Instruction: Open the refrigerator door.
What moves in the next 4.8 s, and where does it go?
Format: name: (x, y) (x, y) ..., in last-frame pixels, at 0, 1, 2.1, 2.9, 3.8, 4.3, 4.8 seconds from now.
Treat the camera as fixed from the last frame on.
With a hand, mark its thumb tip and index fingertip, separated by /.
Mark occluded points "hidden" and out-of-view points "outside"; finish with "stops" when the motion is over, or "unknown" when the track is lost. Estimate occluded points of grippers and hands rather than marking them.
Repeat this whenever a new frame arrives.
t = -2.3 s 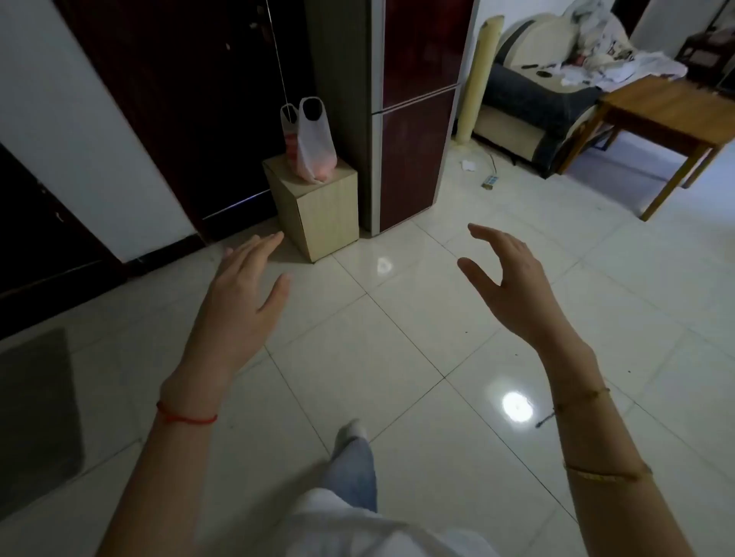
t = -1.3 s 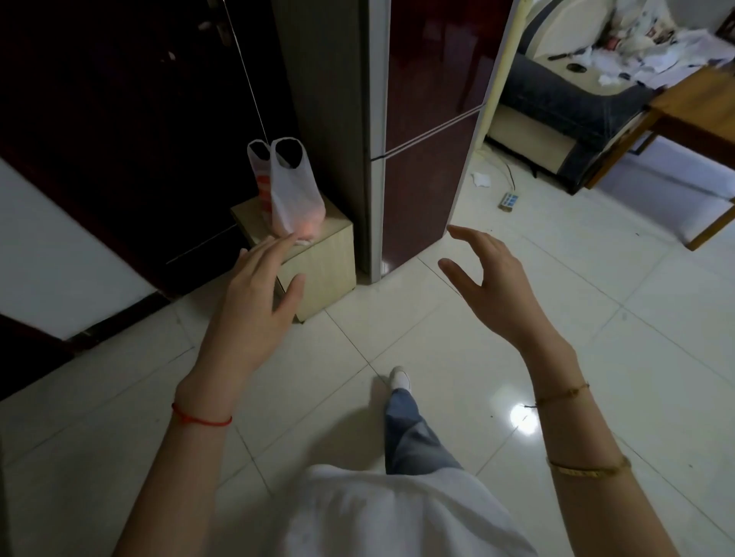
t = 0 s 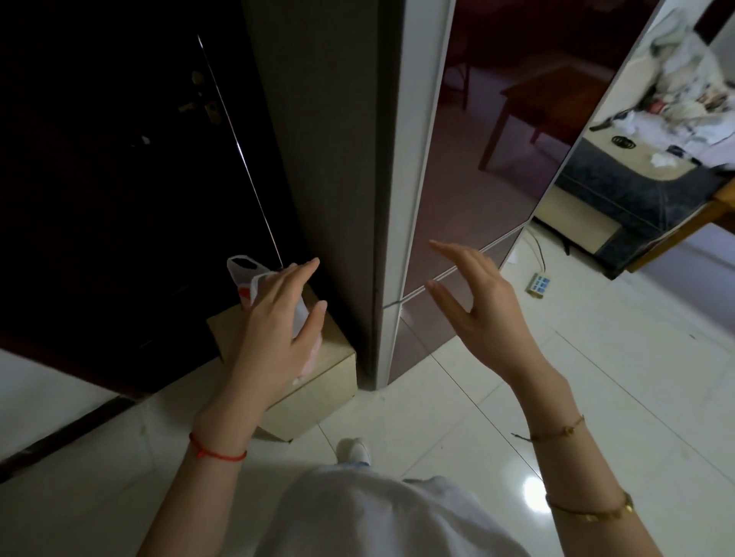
dark red upper refrigerator door: (505, 126) (505, 126) (548, 57) (605, 139) outside outside outside
left hand: (323, 302)/(315, 257) (403, 227)/(373, 185) (405, 215)/(386, 182) (538, 221)/(539, 152) outside outside outside
right hand: (429, 282)/(433, 243) (408, 179)/(409, 130) (405, 125)/(399, 67) (604, 218)/(667, 160) outside outside outside

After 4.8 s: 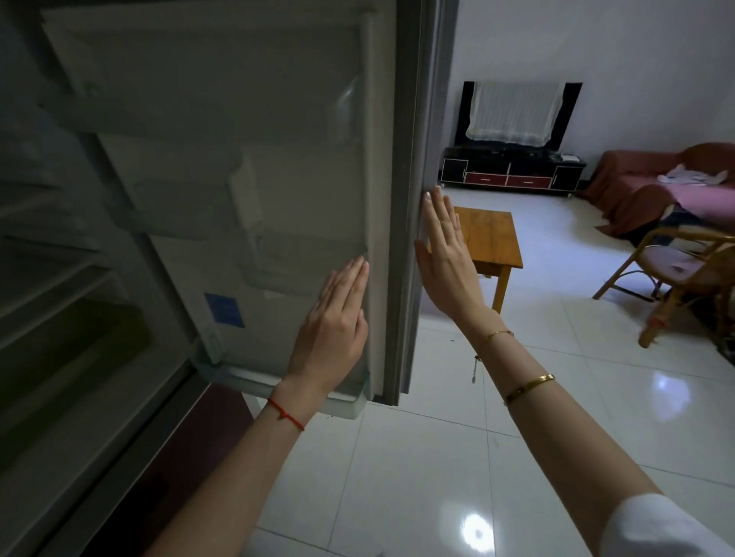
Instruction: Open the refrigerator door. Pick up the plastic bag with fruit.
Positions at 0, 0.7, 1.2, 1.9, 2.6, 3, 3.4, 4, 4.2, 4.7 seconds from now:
dark red upper refrigerator door: (264, 201) (253, 177) (229, 191) (207, 191) (240, 320) stops
left hand: (358, 310)/(360, 263) (386, 241)/(386, 208) (387, 214)/(378, 187) (379, 204)/(369, 176) (372, 239)/(345, 218) (362, 332)/(330, 322) (380, 445)/(339, 461) outside outside outside
right hand: (422, 238)/(432, 198) (411, 176)/(419, 150) (398, 159)/(398, 136) (388, 145)/(385, 127) (398, 191)/(386, 171) (387, 253)/(366, 238) (368, 324)/(345, 317) (241, 500)/(206, 492) outside outside

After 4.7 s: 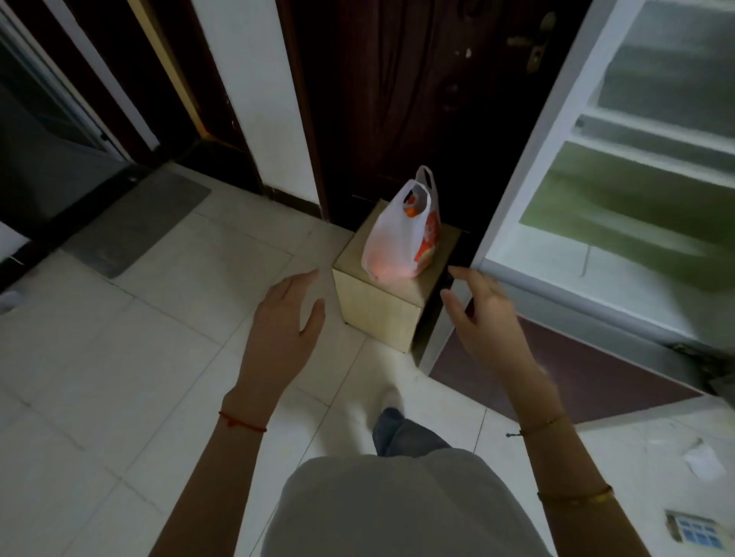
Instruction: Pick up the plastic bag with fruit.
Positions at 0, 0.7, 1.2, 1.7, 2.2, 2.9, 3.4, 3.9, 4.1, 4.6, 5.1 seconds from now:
white plastic bag with red print: (403, 233) (403, 233) (408, 231) (406, 240) (404, 244) (409, 244) (397, 234) (387, 240) (384, 255) (390, 294) (463, 309)
orange: hidden hidden hidden hidden hidden hidden hidden (361, 181) (352, 194) (345, 229) (432, 246)
orange: hidden hidden hidden hidden (409, 184) (405, 184) (395, 167) (397, 175) (395, 191) (397, 236) (490, 260)
left hand: (319, 301)/(314, 272) (369, 170)/(367, 165) (400, 169)/(401, 178) (416, 177)/(416, 191) (420, 185)/(417, 186) (397, 181)/(397, 187) (378, 169)/(377, 174) (349, 156)/(354, 152) (343, 161)/(346, 160) (354, 179)/(364, 171) (473, 173)/(488, 160)
right hand: (443, 293)/(448, 275) (433, 156)/(437, 148) (429, 138)/(436, 131) (424, 157)/(431, 156) (421, 170)/(426, 174) (417, 169)/(425, 173) (420, 158)/(422, 160) (422, 158)/(424, 160) (422, 169)/(427, 178) (446, 212)/(445, 215) (578, 217)/(573, 224)

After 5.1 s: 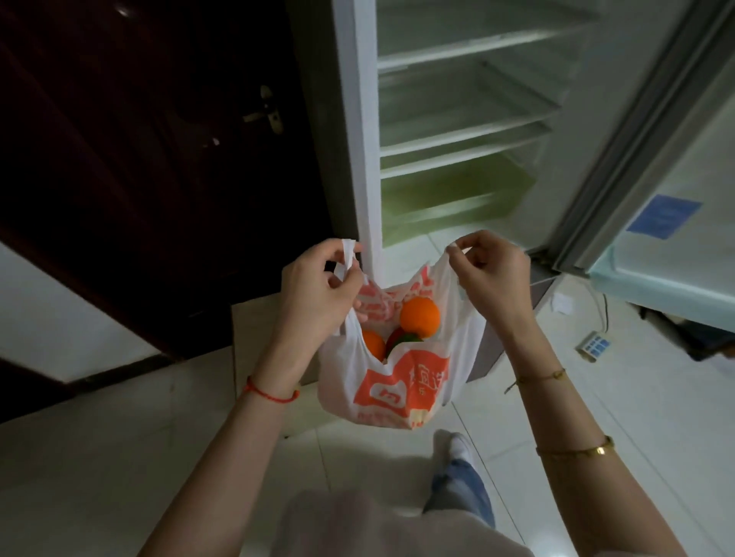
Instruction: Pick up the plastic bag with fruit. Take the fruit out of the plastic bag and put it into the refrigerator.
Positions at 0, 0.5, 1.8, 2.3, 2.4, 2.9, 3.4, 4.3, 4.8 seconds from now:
white plastic bag with red print: (400, 350) (496, 229) (494, 226) (489, 241) (490, 243) (508, 227) (505, 218) (500, 227) (497, 226)
orange: (370, 345) (478, 221) (463, 221) (447, 241) (448, 244) (461, 232) (416, 256) (463, 180) outside
orange: (419, 317) (509, 200) (503, 212) (490, 225) (489, 226) (499, 209) stops
yellow apple: hidden hidden hidden (488, 268) (488, 269) (504, 260) (496, 251) hidden hidden
small tangerine: hidden hidden hidden (461, 278) (461, 279) (479, 265) hidden hidden hidden
left hand: (358, 264)/(358, 244) (457, 135)/(462, 118) (455, 195)/(445, 166) (449, 241)/(426, 200) (449, 250)/(423, 203) (449, 243)/(426, 202) (440, 230)/(416, 194) (437, 223)/(413, 179) (436, 209)/(409, 168)
right hand: (453, 244)/(453, 250) (532, 122)/(531, 132) (493, 194)/(487, 195) (508, 270)/(495, 207) (510, 269)/(496, 208) (460, 247)/(448, 236) (429, 276)/(404, 245) (466, 200)/(462, 161) outside

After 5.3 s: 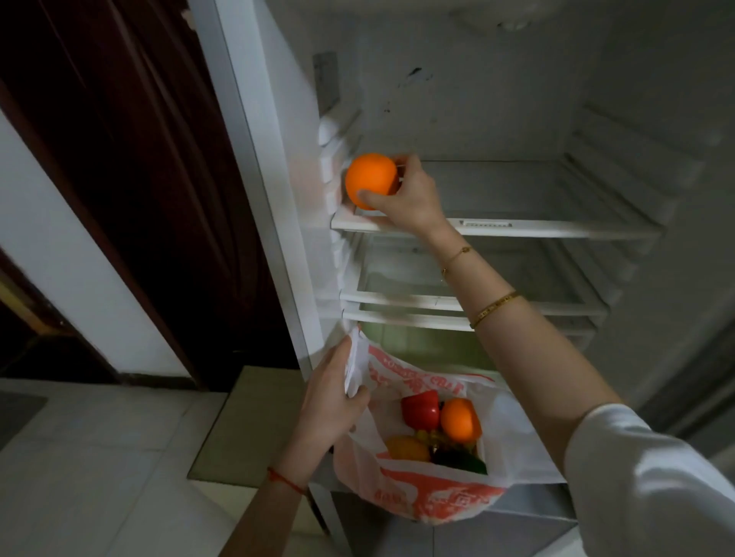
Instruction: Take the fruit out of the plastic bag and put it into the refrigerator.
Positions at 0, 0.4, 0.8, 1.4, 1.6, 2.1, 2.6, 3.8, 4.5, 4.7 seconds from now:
white plastic bag with red print: (434, 436) (432, 437) (442, 444) (445, 441) (443, 441) (444, 440) (441, 439) (454, 451) (447, 450) (447, 449)
orange: (459, 420) (458, 420) (461, 431) (455, 421) (440, 399) (456, 243) (425, 180) stops
yellow apple: hidden hidden hidden hidden (431, 479) hidden hidden (431, 509) (418, 485) (418, 438)
left hand: (366, 382)/(353, 322) (369, 384)/(354, 327) (373, 391)/(359, 332) (373, 396)/(360, 334) (376, 395)/(361, 333) (381, 387)/(366, 328) (381, 380)/(368, 316) (385, 424)/(377, 356) (380, 425)/(369, 355) (378, 418)/(368, 351)
right hand: (359, 194)/(390, 162) (401, 187)/(427, 176) (429, 404)/(427, 405) (447, 432)/(442, 387) (431, 422)/(436, 370) (436, 266)/(477, 211) (405, 194)/(445, 143) (409, 452)/(416, 440) (410, 495)/(422, 441) (411, 450)/(420, 407)

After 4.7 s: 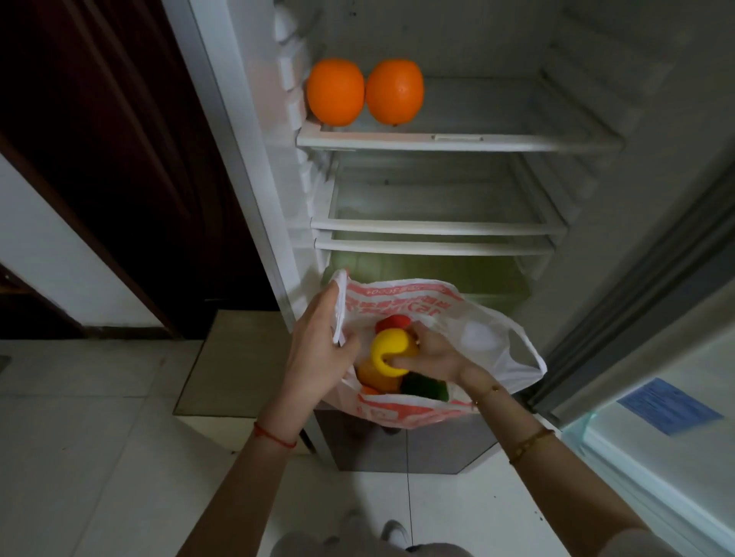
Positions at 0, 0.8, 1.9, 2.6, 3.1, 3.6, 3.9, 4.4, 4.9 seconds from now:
white plastic bag with red print: (419, 353) (421, 355) (419, 340) (424, 343) (416, 350) (416, 349) (411, 346) (421, 344) (422, 338)
yellow apple: (393, 351) (478, 63) (425, 73) stops
small tangerine: (370, 390) hidden hidden (371, 379) (361, 392) (374, 321) (409, 251) (471, 89) (454, 101)
left hand: (355, 332)/(343, 270) (374, 294)/(361, 233) (361, 287)/(349, 226) (340, 336)/(334, 270) (335, 344)/(323, 281) (341, 320)/(333, 257) (358, 301)/(343, 240) (365, 285)/(362, 216) (360, 288)/(351, 223)
right hand: (387, 362)/(394, 326) (453, 106)/(506, 41) (459, 92)/(482, 59) (366, 367)/(375, 369) (354, 403)/(351, 373) (377, 329)/(377, 302) (428, 249)/(416, 224) (459, 81)/(490, 72) (451, 82)/(488, 86)

